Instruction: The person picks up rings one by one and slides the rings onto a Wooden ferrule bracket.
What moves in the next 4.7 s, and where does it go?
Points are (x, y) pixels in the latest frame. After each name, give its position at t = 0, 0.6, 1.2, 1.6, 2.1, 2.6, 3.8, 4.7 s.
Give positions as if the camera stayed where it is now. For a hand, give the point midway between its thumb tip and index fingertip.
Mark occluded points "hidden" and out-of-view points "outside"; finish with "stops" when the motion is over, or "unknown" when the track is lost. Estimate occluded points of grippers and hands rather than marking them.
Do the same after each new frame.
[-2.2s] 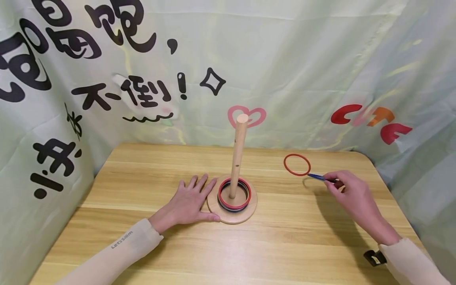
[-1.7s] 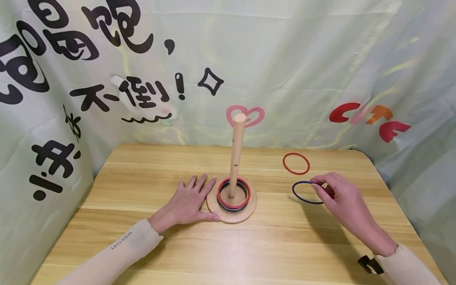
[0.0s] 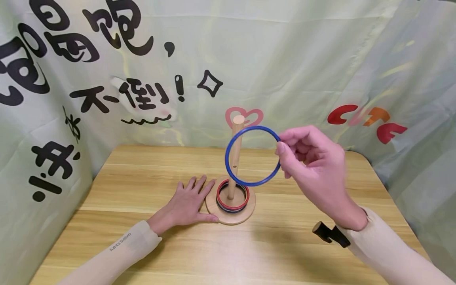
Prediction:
blue plastic ring: (254, 156) (242, 141) (237, 144) (235, 163) (233, 181) (233, 191) stops
right hand: (283, 145) (267, 134) (258, 139) (254, 158) (251, 178) (251, 186) (264, 182) (293, 174)

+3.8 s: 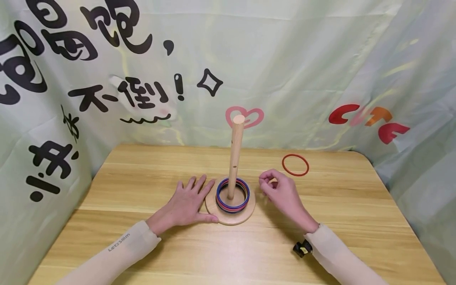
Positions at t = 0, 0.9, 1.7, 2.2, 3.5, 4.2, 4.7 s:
red plastic ring: (296, 165) (295, 164) (291, 169) (288, 179) (258, 165) (242, 138) (239, 148)
right hand: (264, 182) (294, 175) (292, 177) (292, 181) (285, 153) (270, 128) (261, 141)

